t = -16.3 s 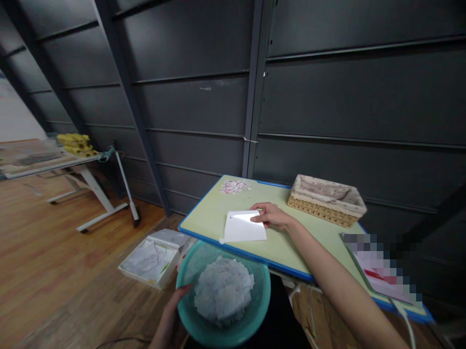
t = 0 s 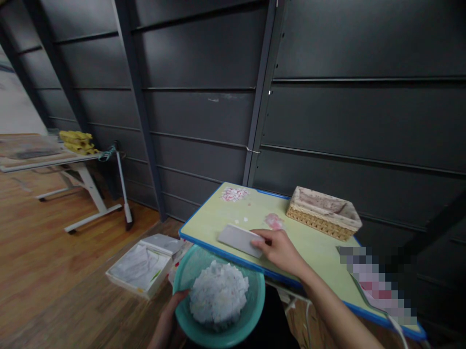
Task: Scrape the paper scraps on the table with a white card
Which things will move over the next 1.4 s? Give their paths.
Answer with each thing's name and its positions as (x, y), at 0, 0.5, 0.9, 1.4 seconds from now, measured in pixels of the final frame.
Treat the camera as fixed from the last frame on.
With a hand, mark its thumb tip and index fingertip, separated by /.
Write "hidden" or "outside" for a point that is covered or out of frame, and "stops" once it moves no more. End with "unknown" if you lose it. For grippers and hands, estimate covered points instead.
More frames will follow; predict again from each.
white card: (240, 239) (244, 213) (229, 246) (236, 246)
right hand: (256, 241)/(248, 239) (256, 224)/(252, 221) (248, 251)/(237, 249) (255, 253)/(243, 249)

